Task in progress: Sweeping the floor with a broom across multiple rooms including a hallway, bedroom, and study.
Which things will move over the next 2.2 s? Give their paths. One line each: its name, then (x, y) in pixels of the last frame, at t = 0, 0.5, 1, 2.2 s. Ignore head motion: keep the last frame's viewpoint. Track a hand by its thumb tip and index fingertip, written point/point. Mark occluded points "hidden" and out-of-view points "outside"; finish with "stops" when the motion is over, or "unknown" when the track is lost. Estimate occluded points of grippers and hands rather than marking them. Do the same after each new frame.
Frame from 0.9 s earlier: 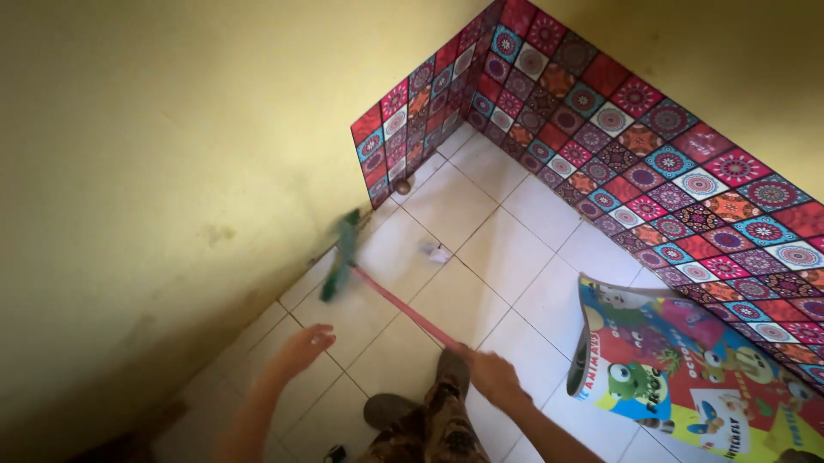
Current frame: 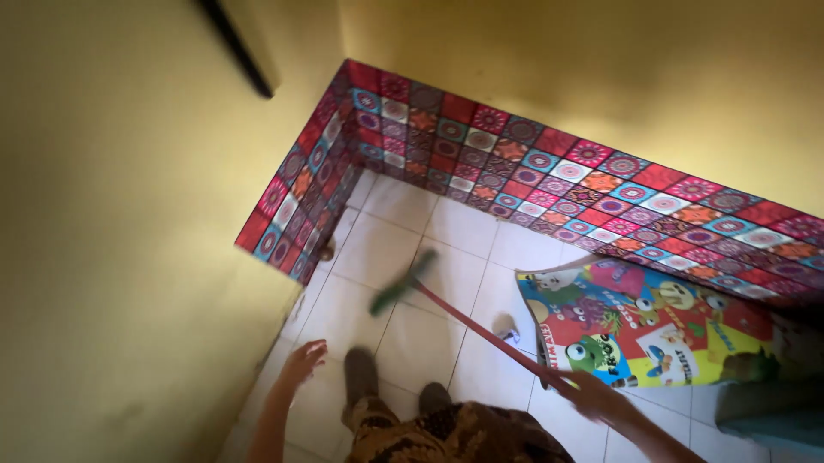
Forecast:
green broom with red handle: (463, 319) (430, 230) (508, 401) outside
left hand: (329, 344)/(330, 337) (322, 267)/(329, 262) (436, 267)/(439, 269) outside
right hand: (550, 386)/(540, 374) (456, 288)/(452, 277) outside outside

